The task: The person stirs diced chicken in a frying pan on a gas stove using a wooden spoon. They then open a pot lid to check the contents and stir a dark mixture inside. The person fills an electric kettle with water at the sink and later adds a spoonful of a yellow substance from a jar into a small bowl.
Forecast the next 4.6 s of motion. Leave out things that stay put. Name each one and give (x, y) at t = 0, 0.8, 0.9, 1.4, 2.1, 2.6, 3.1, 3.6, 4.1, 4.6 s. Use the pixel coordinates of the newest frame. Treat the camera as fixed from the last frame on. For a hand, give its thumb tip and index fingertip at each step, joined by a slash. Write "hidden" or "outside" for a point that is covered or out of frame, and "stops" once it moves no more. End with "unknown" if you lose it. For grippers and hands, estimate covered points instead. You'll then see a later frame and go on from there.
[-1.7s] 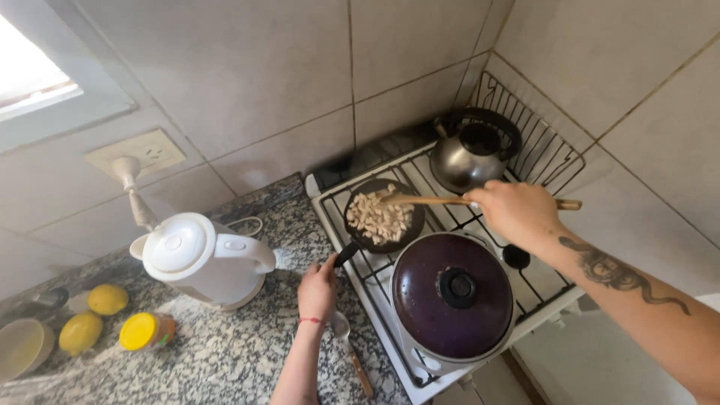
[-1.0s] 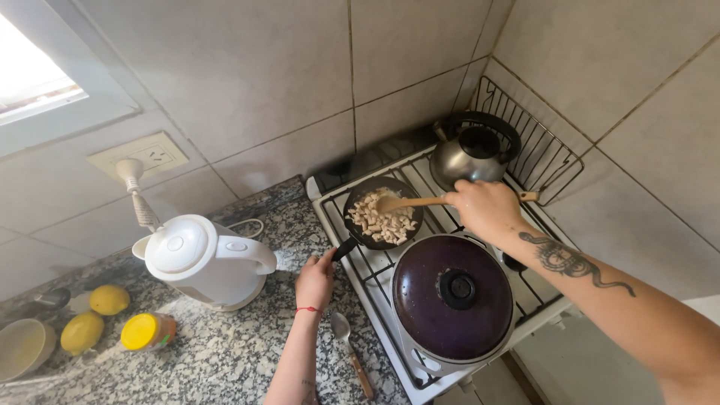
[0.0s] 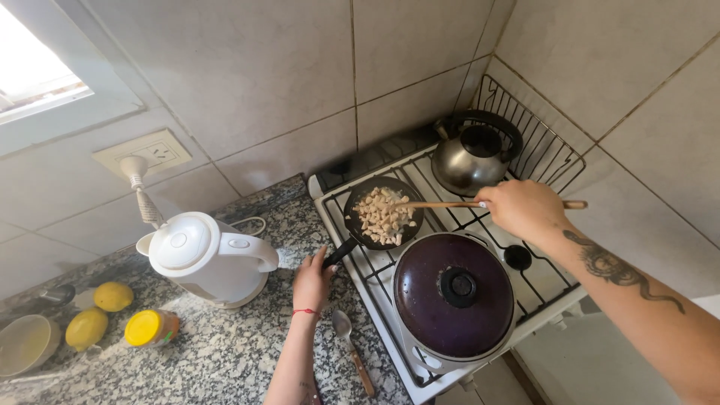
wooden spoon: (484, 205) (355, 301) (334, 324) (258, 397) (236, 384) stops
small bowl of pale yellow liquid: (27, 343) (27, 343) (27, 343) (27, 343) (23, 344) outside outside (41, 395) (34, 362) (36, 360)
left hand: (334, 265)/(325, 247) (332, 391)/(340, 382) outside/(326, 397) outside (4, 368)/outside outside outside outside (4, 387)/outside outside
right hand: (490, 204)/(483, 206) (356, 367)/(354, 345) (333, 391)/(335, 368) outside outside outside outside outside outside outside

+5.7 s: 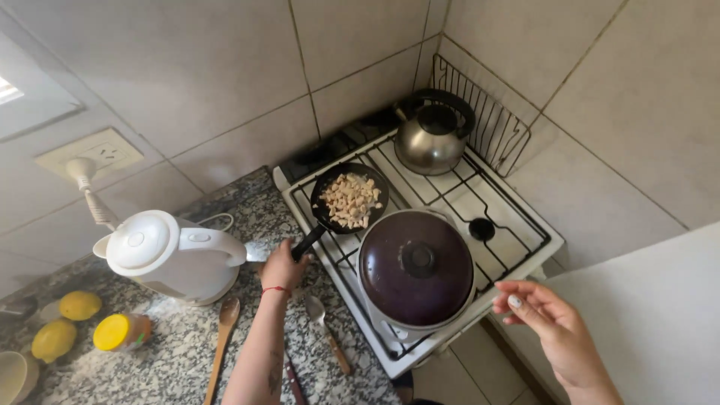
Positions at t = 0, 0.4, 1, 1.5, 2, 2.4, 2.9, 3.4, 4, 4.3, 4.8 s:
purple pot lid: (416, 267) (416, 267) (416, 267) (416, 267) (416, 267) (416, 267) (416, 267) (416, 267) (454, 218) (517, 211) (492, 228)
left hand: (310, 255)/(293, 239) (318, 247)/(318, 266) (315, 253)/(312, 276) (319, 252)/(320, 273) (310, 257)/(311, 254) (296, 321)/(292, 303) (242, 386)/(243, 374) (261, 387)/(263, 370) (303, 380)/(307, 369) (323, 360)/(325, 355) (335, 338)/(330, 353)
right hand: (514, 302)/(499, 288) (510, 298)/(495, 288) (498, 307)/(481, 296) (510, 318)/(495, 305) (508, 326)/(496, 312) (473, 338)/(471, 345) (467, 328)/(464, 325) (508, 294)/(510, 285) (459, 223)/(460, 202) (519, 205)/(527, 192) (492, 218)/(495, 206)

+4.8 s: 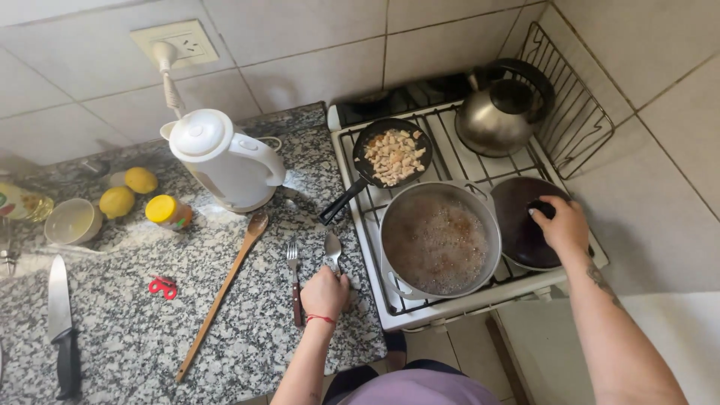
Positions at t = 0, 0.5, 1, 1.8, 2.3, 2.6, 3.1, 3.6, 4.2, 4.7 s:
metal spoon with wooden handle: (336, 268) (387, 256) (404, 257) (425, 259) (438, 236) (445, 222) (458, 201) (452, 266) (482, 263) (487, 266)
left hand: (342, 273)/(334, 285) (402, 281)/(400, 282) (350, 326)/(351, 330) (327, 340)/(330, 342) (324, 341)/(327, 345) (326, 341)/(330, 344) (326, 342)/(328, 344) (330, 339)/(331, 342) (350, 323)/(351, 328) (366, 301)/(364, 297)
right hand: (534, 210)/(542, 199) (390, 299)/(393, 257) (446, 207)/(434, 202) (446, 261)/(431, 266) (481, 231)/(477, 235) (452, 263)/(449, 265) (468, 208)/(467, 207) (452, 265)/(450, 267) (492, 265)/(488, 268) (501, 271)/(494, 269)

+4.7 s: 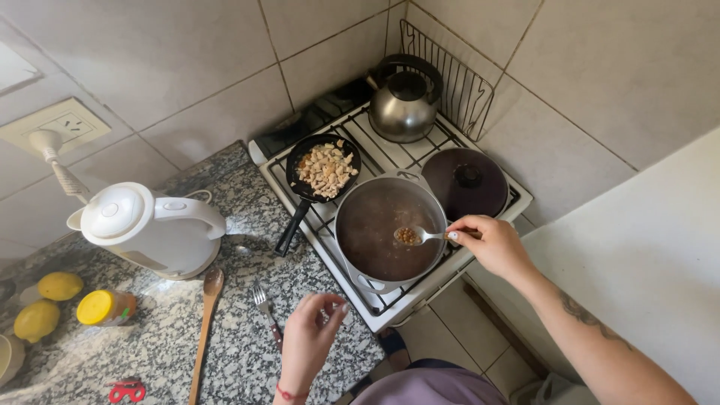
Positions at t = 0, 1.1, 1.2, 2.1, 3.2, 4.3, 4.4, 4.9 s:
metal spoon with wooden handle: (439, 235) (433, 230) (432, 231) (421, 244) (396, 235) (452, 238) (453, 237) (377, 256)
left hand: (346, 309)/(343, 306) (376, 252)/(374, 248) (378, 269)/(376, 267) outside/(310, 403) (301, 404)/(305, 397) (322, 376)/(327, 370) (326, 372)/(331, 367) (382, 277)/(384, 267)
right hand: (451, 235)/(446, 235) (440, 240)/(435, 238) (431, 253)/(427, 255) (436, 249)/(422, 247) (416, 230)/(403, 235) (478, 257)/(463, 241) (479, 254)/(466, 238) (389, 289)/(390, 275)

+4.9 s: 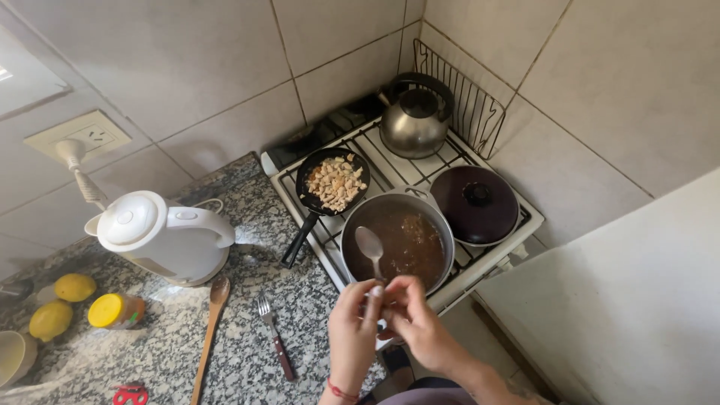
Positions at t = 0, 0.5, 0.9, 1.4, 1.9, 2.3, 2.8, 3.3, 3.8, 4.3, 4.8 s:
purple pot lid: (475, 205) (470, 206) (492, 205) (405, 245) (389, 256) (389, 256) hidden hidden hidden hidden hidden
metal spoon with wooden handle: (377, 273) (307, 330) (313, 333) (312, 334) (312, 334) (312, 334) (312, 334) hidden hidden hidden hidden
white electric kettle: (164, 240) (164, 240) (164, 240) (164, 240) (164, 240) (164, 240) (157, 244) outside outside outside outside
round white kettle lid: (128, 219) (128, 219) (128, 219) (128, 219) (128, 219) (128, 219) (128, 219) (128, 219) outside outside outside
left hand: (379, 295)/(382, 285) (306, 333)/(316, 343) (311, 336)/(305, 342) (301, 350)/(308, 339) (307, 364)/(310, 340) (252, 383)/(241, 356) outside outside outside unknown
right hand: (386, 308)/(388, 293) (469, 201)/(471, 183) (494, 202)/(495, 189) (404, 242)/(398, 224) (381, 258)/(375, 219) (256, 325)/(237, 297) (195, 230)/(181, 212) outside outside outside outside

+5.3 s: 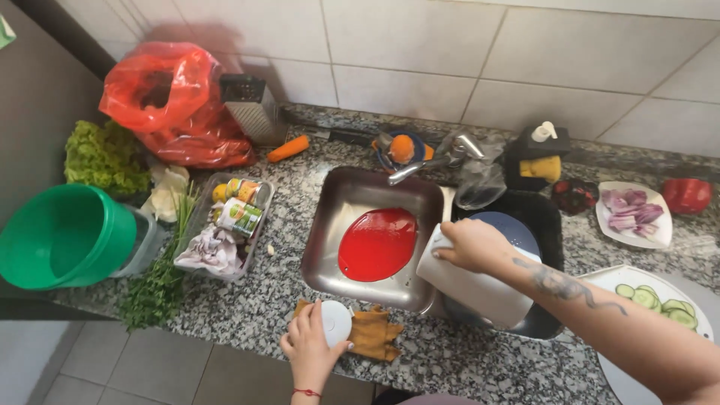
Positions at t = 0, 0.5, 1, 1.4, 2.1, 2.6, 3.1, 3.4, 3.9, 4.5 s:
white electric kettle: (475, 276) (434, 246) (439, 254) (411, 249) (393, 210) (395, 225) (399, 219) (397, 219) (401, 214) (403, 212)
chrome sink faucet: (428, 164) (428, 164) (428, 164) (428, 164) (411, 180) (423, 162) (430, 171) stops
left hand: (349, 344)/(318, 304) (341, 356)/(309, 322) (338, 360)/(323, 331) (331, 316)/(324, 292) (479, 159)/(478, 148) (435, 164)/(410, 176) (360, 236)/(358, 233) (366, 253)/(363, 250) (364, 256)/(362, 249) (350, 270)/(353, 261)
right hand: (436, 253)/(454, 244) (396, 221)/(404, 215) (399, 224)/(408, 218) (425, 240)/(429, 244) (416, 253)/(411, 227) (409, 253)/(408, 238) (412, 255)/(414, 238) (412, 256)/(414, 239) (418, 253)/(416, 235) (418, 252)/(417, 235)

